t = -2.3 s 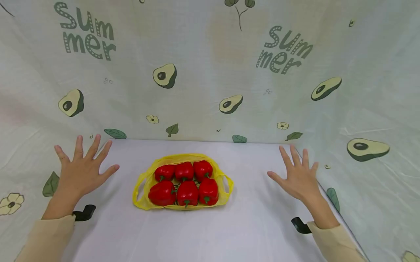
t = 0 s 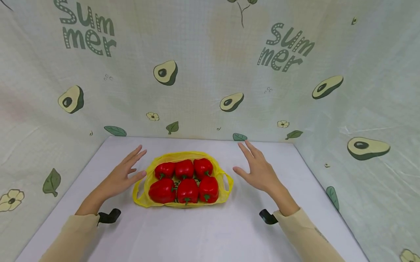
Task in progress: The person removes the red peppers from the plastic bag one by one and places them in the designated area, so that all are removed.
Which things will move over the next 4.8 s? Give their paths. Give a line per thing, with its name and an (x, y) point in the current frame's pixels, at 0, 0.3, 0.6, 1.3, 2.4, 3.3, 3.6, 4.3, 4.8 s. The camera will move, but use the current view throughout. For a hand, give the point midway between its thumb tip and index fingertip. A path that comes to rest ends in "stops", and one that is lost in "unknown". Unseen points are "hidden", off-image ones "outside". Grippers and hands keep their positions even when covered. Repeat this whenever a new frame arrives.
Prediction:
left hand: (145, 163) (147, 169) (148, 174) (148, 180) (150, 184) stops
right hand: (238, 157) (235, 158) (230, 160) (218, 165) (209, 178) (206, 191) (207, 191) (206, 190) (208, 185)

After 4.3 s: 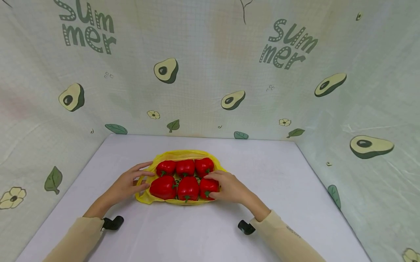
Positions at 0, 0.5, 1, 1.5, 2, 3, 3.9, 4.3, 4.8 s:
red bell pepper: (209, 188) (211, 184) (222, 166) (238, 151) (243, 151) (240, 157) stops
right hand: (207, 189) (209, 184) (222, 166) (239, 151) (244, 151) (240, 157) (239, 157) (239, 157) (238, 152)

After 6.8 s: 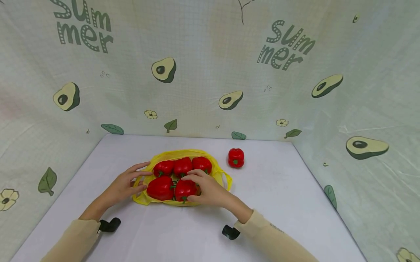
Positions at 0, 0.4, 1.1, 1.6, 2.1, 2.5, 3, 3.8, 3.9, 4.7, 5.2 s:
red bell pepper: (186, 191) (186, 191) (186, 191) (187, 190) (198, 179) (214, 162) (230, 150) (253, 146) (255, 147) (256, 152) (255, 156)
right hand: (185, 191) (184, 194) (184, 194) (186, 192) (198, 179) (213, 164) (230, 151) (256, 146) (258, 146) (259, 152) (258, 156)

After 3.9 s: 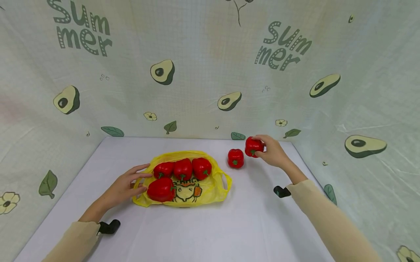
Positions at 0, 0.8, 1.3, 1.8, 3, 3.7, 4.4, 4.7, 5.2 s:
red bell pepper: (254, 147) (255, 153) (254, 157) stops
right hand: (257, 146) (258, 152) (257, 156) (256, 158) (258, 159) (238, 151) (191, 170) (176, 177) (165, 186)

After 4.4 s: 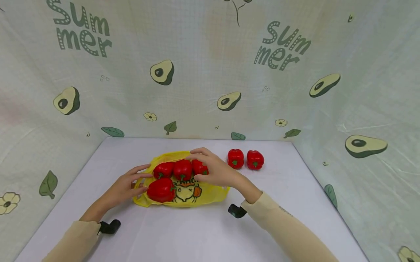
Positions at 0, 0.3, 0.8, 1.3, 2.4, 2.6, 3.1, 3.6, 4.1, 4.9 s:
red bell pepper: (161, 191) (161, 191) (161, 191) (160, 191) (163, 193) (163, 193) (164, 193) (178, 181) (205, 163) (254, 145)
right hand: (190, 170) (176, 178) (164, 186) (160, 193) (165, 195) (164, 195) (164, 195) (178, 182) (208, 162) (260, 144)

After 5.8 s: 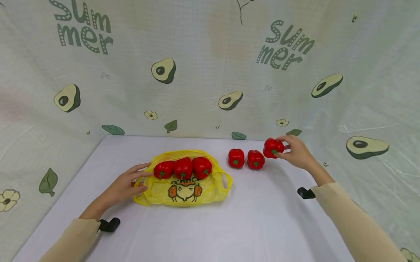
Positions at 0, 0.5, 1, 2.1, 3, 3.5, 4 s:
red bell pepper: (273, 148) (279, 155) (278, 162) stops
right hand: (279, 148) (285, 155) (283, 161) (286, 161) (235, 155) (206, 166) (203, 169)

